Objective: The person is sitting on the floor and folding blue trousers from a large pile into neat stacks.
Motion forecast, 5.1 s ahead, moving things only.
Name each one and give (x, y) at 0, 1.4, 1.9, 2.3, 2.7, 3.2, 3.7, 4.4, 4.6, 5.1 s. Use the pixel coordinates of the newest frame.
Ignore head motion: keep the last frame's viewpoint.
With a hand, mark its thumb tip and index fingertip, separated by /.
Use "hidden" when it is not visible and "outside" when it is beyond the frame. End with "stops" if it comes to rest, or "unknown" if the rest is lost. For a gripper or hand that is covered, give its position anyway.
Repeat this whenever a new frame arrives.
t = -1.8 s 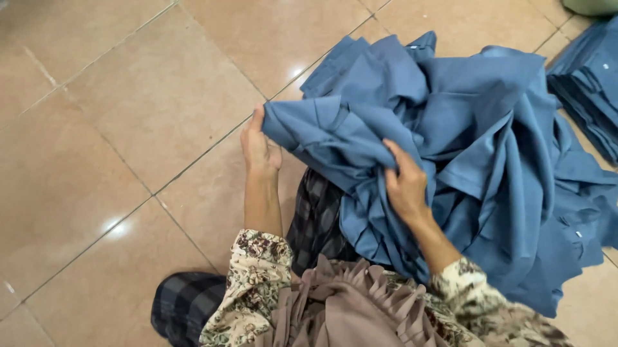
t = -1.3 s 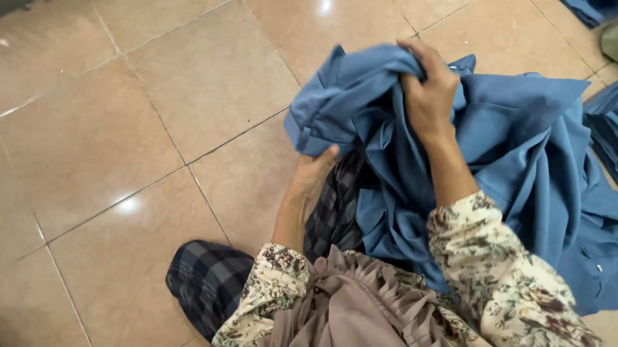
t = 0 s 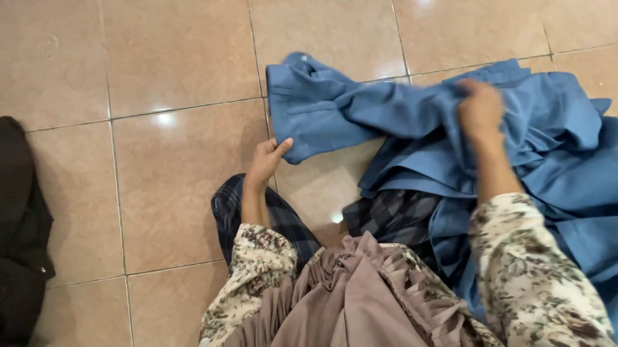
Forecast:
blue trousers: (396, 111) (389, 92) (359, 92) (340, 120) (319, 114) (282, 121) (285, 118) (263, 127) (265, 127) (286, 137)
left hand: (292, 139)/(290, 150) (312, 143)/(286, 140) (273, 133)/(262, 130) (253, 142)/(245, 150) (227, 144)/(201, 152) (238, 156)/(231, 167) (283, 138)/(284, 147) (197, 147)/(204, 151) (228, 131)/(222, 154) (142, 132)/(149, 143)
right hand: (474, 99)/(456, 85) (440, 51)/(436, 66) (391, 51)/(392, 60) (276, 160)/(262, 151) (312, 150)/(302, 141) (327, 162)/(325, 148) (381, 161)/(375, 149) (360, 128)/(383, 103) (342, 196)/(359, 148) (422, 116)/(413, 100)

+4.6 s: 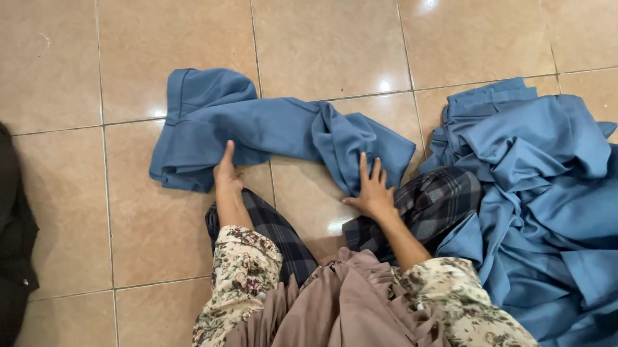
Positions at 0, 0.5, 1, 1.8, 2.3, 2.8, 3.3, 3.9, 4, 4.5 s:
blue trousers: (270, 130) (290, 141) (272, 137) (266, 149) (272, 149) (274, 143) (274, 139) (268, 143) (270, 142) (306, 134)
left hand: (233, 133)/(226, 155) (149, 132)/(155, 142) (191, 159)/(163, 174) (227, 155)/(232, 136) (257, 125)/(266, 111) (261, 115)/(257, 108) (257, 97)/(253, 93) (258, 118)/(253, 107) (266, 133)/(260, 124) (324, 151)/(317, 138)
right hand: (344, 202)/(363, 155) (427, 126)/(418, 109) (390, 151)/(415, 123) (390, 143)/(403, 134) (392, 134)/(387, 110) (407, 116)/(413, 114) (407, 126)/(416, 113) (384, 154)/(406, 146) (384, 152)/(403, 146) (448, 110)/(447, 95)

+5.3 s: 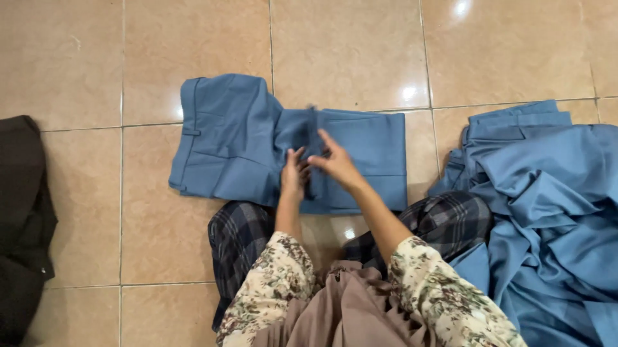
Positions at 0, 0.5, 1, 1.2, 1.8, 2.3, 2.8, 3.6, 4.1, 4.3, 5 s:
blue trousers: (288, 149) (288, 152) (309, 149) (331, 147) (328, 150) (324, 142) (316, 143) (312, 144) (296, 153) (283, 162) (322, 147)
left hand: (289, 151)/(302, 149) (292, 171)/(281, 154) (312, 165)/(301, 141) (339, 164)/(339, 144) (334, 170)/(334, 156) (373, 176)/(377, 162) (278, 157)/(272, 154) (267, 167)/(250, 166) (266, 156)/(256, 165) (279, 138)/(261, 138) (279, 165)/(261, 160)
right hand: (311, 160)/(322, 131) (396, 159)/(413, 152) (423, 147)/(433, 132) (461, 139)/(470, 123) (443, 136)/(469, 98) (374, 123)/(399, 69) (328, 150)/(330, 130) (330, 203)/(340, 164) (337, 203)/(331, 182) (337, 203)/(330, 195) (369, 173)/(373, 169)

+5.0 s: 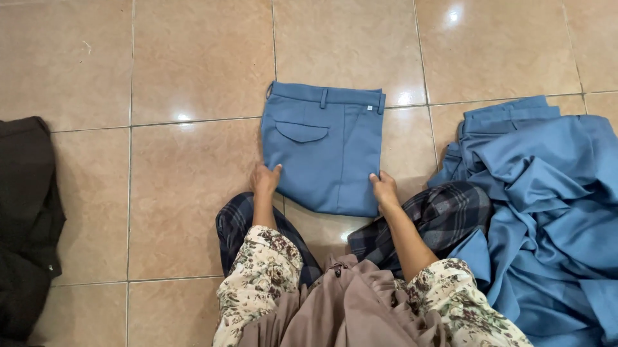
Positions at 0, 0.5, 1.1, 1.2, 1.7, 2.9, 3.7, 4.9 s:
blue trousers: (323, 147) (325, 156) (330, 165) (332, 165) (327, 160) (331, 153) (332, 154) (208, 160)
left hand: (280, 166)/(262, 162) (279, 173)/(256, 160) (275, 153)/(266, 149) (274, 150)/(267, 140) (305, 154)/(300, 134) (288, 154)/(262, 146) (293, 154)/(284, 157) (157, 206)/(147, 212)
right hand: (371, 174)/(375, 169) (380, 166)/(386, 161) (388, 127)/(395, 127) (393, 121)/(398, 121) (378, 125)/(391, 108) (373, 157)/(396, 141) (373, 159)/(385, 156) (212, 133)/(216, 125)

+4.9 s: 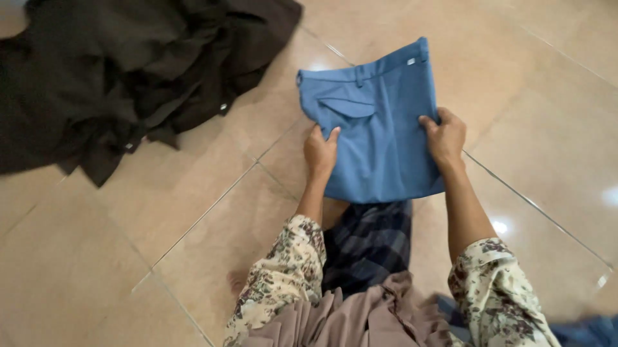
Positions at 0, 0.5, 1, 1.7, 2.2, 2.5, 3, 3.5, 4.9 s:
blue trousers: (377, 130) (248, 159) (246, 171) (339, 185) stops
left hand: (338, 131)/(324, 128) (241, 182)/(232, 189) (239, 201)/(208, 217) (315, 137)/(294, 123) (396, 143)/(384, 124) (465, 169)/(457, 148) outside outside (570, 251)/(561, 231)
right hand: (422, 119)/(430, 115) (298, 133)/(302, 126) (304, 152)/(305, 135) (349, 134)/(356, 112) (435, 154)/(450, 139) (508, 191)/(527, 182) outside outside outside

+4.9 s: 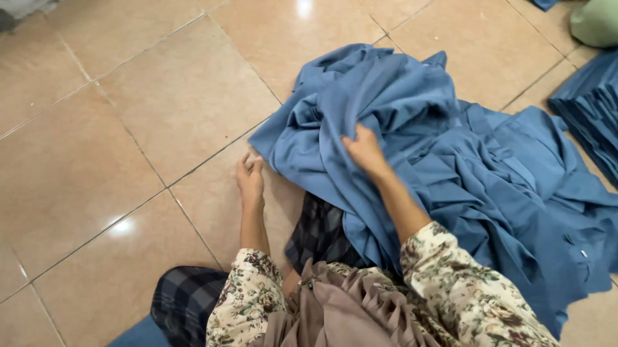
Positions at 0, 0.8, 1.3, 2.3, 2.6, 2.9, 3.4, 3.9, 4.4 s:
blue trousers: (352, 149) (317, 194) (331, 194) (319, 165) (285, 161) (276, 180) (276, 178) (261, 179) (264, 215)
left hand: (260, 158)/(246, 153) (267, 225)/(254, 217) (266, 221)/(257, 209) (238, 210)/(230, 197) (200, 219)/(155, 224) (189, 208)/(199, 203) (218, 228)/(220, 236) (148, 228)/(151, 222) (77, 200)/(80, 208)
right hand: (341, 140)/(345, 131) (295, 179)/(293, 175) (221, 208)/(226, 175) (347, 149)/(315, 129) (302, 124)/(282, 97) (271, 154)/(262, 154) (250, 135)/(242, 133) (237, 76)/(236, 64) (100, 212)/(102, 207)

